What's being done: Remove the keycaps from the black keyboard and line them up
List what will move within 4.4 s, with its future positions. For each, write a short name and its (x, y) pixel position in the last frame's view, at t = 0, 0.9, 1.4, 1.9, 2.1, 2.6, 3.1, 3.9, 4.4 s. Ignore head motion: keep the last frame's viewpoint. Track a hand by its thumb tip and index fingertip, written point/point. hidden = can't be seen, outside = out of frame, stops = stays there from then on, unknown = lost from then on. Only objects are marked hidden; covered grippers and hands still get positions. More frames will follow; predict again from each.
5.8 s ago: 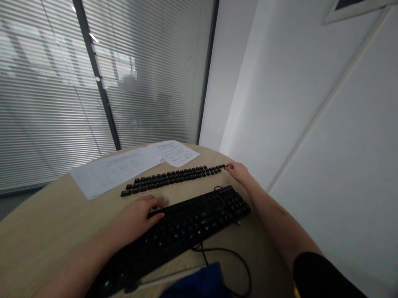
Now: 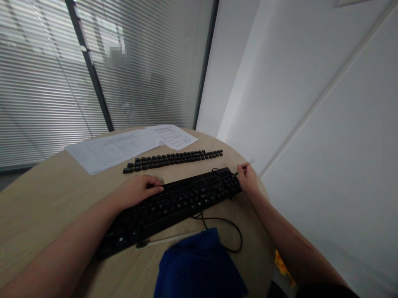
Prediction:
wire keycap puller: (244, 168) (241, 167) (246, 168) (247, 169) (240, 172) (212, 185) (198, 200) hidden hidden
small black keycap: hidden hidden (235, 175) (235, 170) (226, 171) (195, 173) (181, 180) (169, 181) (184, 190)

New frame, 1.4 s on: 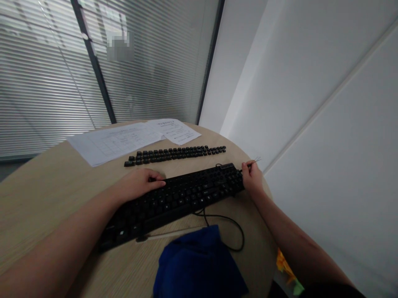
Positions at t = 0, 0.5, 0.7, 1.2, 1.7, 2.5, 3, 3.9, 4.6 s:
wire keycap puller: (250, 166) (251, 166) (243, 170) (215, 182) (200, 196) hidden hidden hidden hidden
small black keycap: (238, 172) (238, 168) (229, 168) (197, 168) (182, 176) (170, 176) (185, 186) (228, 150) (229, 151)
left hand: (165, 183)/(162, 188) (166, 183)/(162, 188) (166, 184)/(161, 188) (179, 174)/(179, 179) (181, 178)/(178, 182) (177, 181)/(173, 182) (185, 187)/(180, 191) (163, 176)/(163, 181) (163, 175)/(162, 180)

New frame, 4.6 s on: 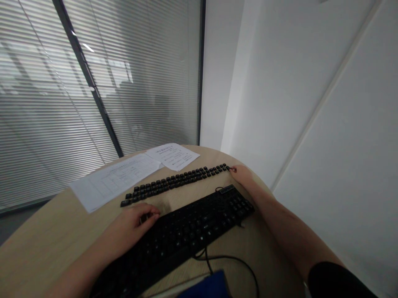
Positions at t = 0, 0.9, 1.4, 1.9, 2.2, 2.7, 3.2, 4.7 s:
wire keycap puller: hidden hidden hidden hidden (232, 169) (137, 230) (136, 248) (139, 252)
left hand: (159, 214)/(160, 218) (150, 210)/(151, 213) (134, 213)/(133, 218) unknown
right hand: (231, 169)/(231, 170) (229, 170)/(230, 170) (232, 167)/(232, 167) (241, 159)/(236, 157) (233, 155)/(223, 165) (120, 248)/(127, 241) (132, 233)/(137, 243) (125, 268)/(131, 267)

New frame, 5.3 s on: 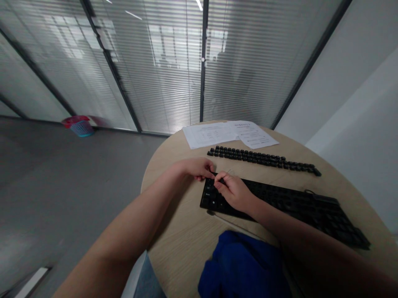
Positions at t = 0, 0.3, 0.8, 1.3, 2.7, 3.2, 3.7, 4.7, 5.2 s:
wire keycap puller: (222, 180) (222, 180) (222, 181) (222, 181) hidden (239, 163) stops
wide black keycap: hidden hidden hidden hidden (217, 169) (209, 158) stops
left hand: (214, 179)/(211, 177) (214, 179)/(211, 177) (214, 180)/(211, 177) (214, 180)/(211, 177) (216, 173)/(219, 170) (207, 162)/(208, 159) (206, 159)/(206, 157) stops

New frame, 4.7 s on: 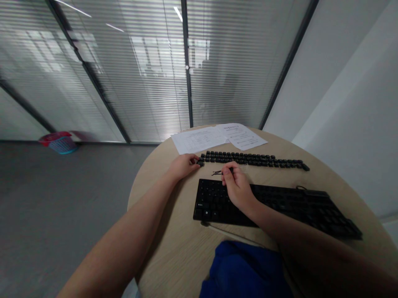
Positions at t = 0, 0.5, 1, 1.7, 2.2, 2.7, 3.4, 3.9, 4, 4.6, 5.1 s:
wire keycap puller: (228, 171) (228, 170) (221, 186) (218, 182) (214, 187) (212, 187) (210, 191) (214, 186) (214, 185) (219, 188) (230, 170)
left hand: (199, 166)/(199, 161) (199, 166)/(198, 162) (208, 173)/(204, 175) (213, 184)/(207, 183) (210, 184)/(207, 183) (209, 184)/(207, 183) (207, 184)/(207, 182) (208, 184)/(207, 182) (209, 184)/(207, 183) (212, 185)/(207, 183) (210, 176)/(213, 173)
right hand: (223, 169)/(222, 173) (223, 169)/(223, 173) (217, 179)/(218, 186) (211, 183)/(215, 190) (207, 192)/(211, 197) (204, 193)/(209, 196) (204, 197)/(207, 198) (205, 193)/(209, 196) (206, 191)/(210, 195) (213, 188)/(215, 192) (227, 162)/(226, 172)

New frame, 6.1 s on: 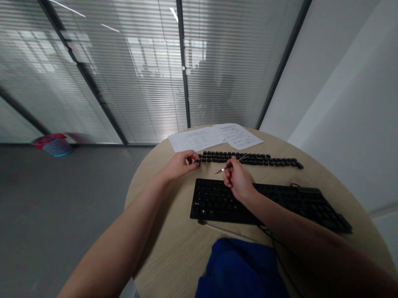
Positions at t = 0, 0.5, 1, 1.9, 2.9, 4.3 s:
wire keycap puller: (230, 166) (229, 167) (227, 167) (228, 168) (228, 169) (223, 181)
small black keycap: (197, 161) (203, 165) (205, 167) (205, 165) (204, 164) (201, 165)
left hand: (198, 164)/(198, 162) (200, 169)/(202, 168) (202, 171)/(203, 168) (205, 168)/(205, 166) (204, 166)/(204, 163) (221, 180)/(219, 184)
right hand: (232, 154)/(228, 165) (229, 156)/(227, 165) (225, 159)/(225, 167) (224, 160)/(224, 169) (224, 161)/(224, 169) (216, 184)/(217, 189)

